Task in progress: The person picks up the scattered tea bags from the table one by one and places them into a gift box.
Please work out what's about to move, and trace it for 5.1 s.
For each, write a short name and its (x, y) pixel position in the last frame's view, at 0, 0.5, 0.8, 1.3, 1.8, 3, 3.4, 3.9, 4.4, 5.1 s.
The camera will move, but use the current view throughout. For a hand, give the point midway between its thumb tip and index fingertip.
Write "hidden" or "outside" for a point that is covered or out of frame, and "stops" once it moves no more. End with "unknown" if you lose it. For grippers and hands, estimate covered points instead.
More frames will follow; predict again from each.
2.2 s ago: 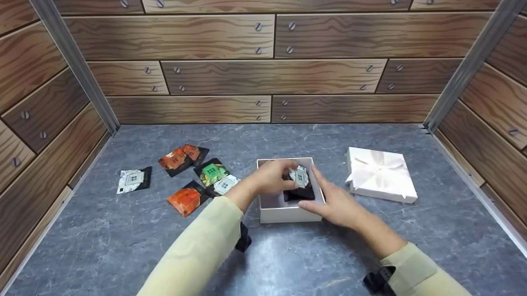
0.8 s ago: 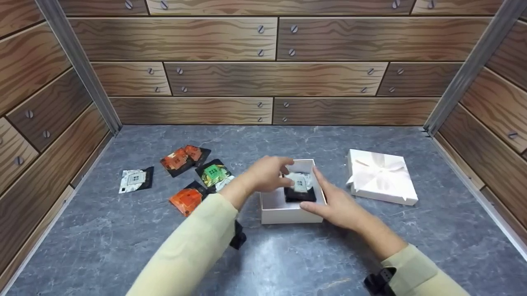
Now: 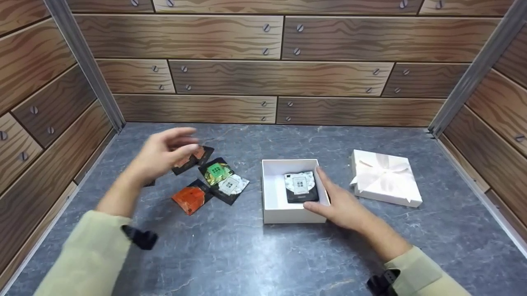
white and black tea bag: (140, 177) (140, 177) (140, 177) (141, 176) (140, 175) (139, 175) (137, 173) (149, 158) (185, 141) (259, 143)
left hand: (208, 144) (153, 155) (148, 163) (147, 172) (150, 175) (147, 178) (144, 175) (153, 162) (193, 148) (261, 148)

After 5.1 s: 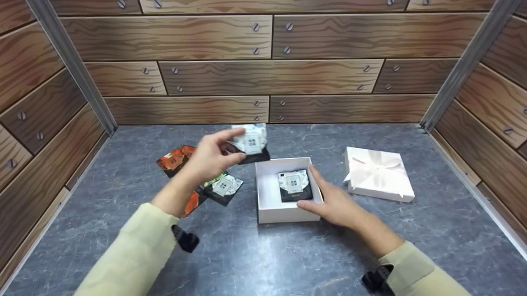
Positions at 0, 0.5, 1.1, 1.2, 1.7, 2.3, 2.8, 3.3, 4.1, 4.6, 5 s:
white and black tea bag: (250, 143) (272, 154) (293, 173) (295, 175) (297, 179) (297, 180) stops
left hand: (253, 148) (274, 157) (296, 174) (297, 175) (300, 183) (299, 185) (298, 180) (282, 157) (208, 155) (197, 182) (196, 190)

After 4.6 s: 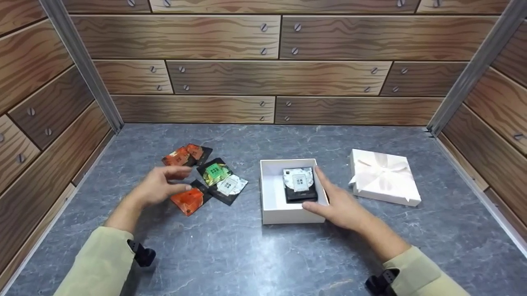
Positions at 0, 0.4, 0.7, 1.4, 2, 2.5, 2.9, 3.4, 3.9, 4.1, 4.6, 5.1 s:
orange and black tea bag: (191, 198) (192, 197) (194, 198) (193, 196) (192, 193) (191, 190) (190, 189) (206, 162) (274, 152) (286, 163) (298, 175) (301, 181)
left hand: (202, 181) (201, 189) (200, 194) (202, 195) (201, 190) (199, 187) (198, 187) (212, 163) (276, 152) (288, 161) (300, 174) (306, 182)

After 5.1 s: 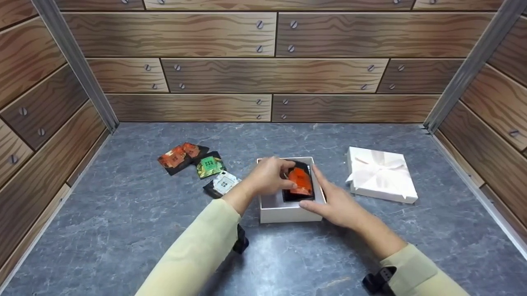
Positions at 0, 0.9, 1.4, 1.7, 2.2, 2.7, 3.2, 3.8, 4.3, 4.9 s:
orange and black tea bag: (298, 179) (298, 183) (288, 191) (288, 191) (281, 192) stops
left hand: (303, 180) (298, 188) (298, 187) (297, 187) (290, 162) (228, 149) (216, 172) (224, 182) (230, 184) (232, 186)

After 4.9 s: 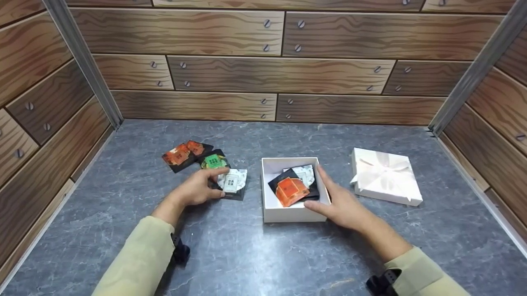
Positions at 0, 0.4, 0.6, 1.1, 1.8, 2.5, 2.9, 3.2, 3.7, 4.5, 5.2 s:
white and black tea bag: (232, 183) (232, 185) (232, 185) (242, 157) (294, 167) (305, 176) (306, 179) (306, 180) (303, 180) stops
left hand: (236, 185) (235, 187) (235, 186) (246, 162) (297, 171) (307, 182) (302, 188) (304, 188) (305, 181) (276, 152) (201, 149)

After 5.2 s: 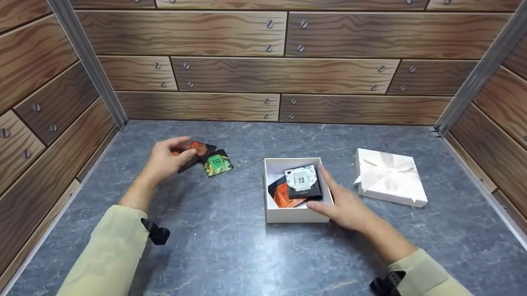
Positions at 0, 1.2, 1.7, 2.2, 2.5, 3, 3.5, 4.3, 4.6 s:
red-brown and black tea bag: (185, 161) (183, 157) (182, 157) (182, 161) (179, 166) (214, 151) (284, 160) (309, 174) (309, 175)
left hand: (203, 149) (187, 162) (187, 163) (189, 166) (188, 171) (224, 159) (292, 168) (314, 180) (316, 180)

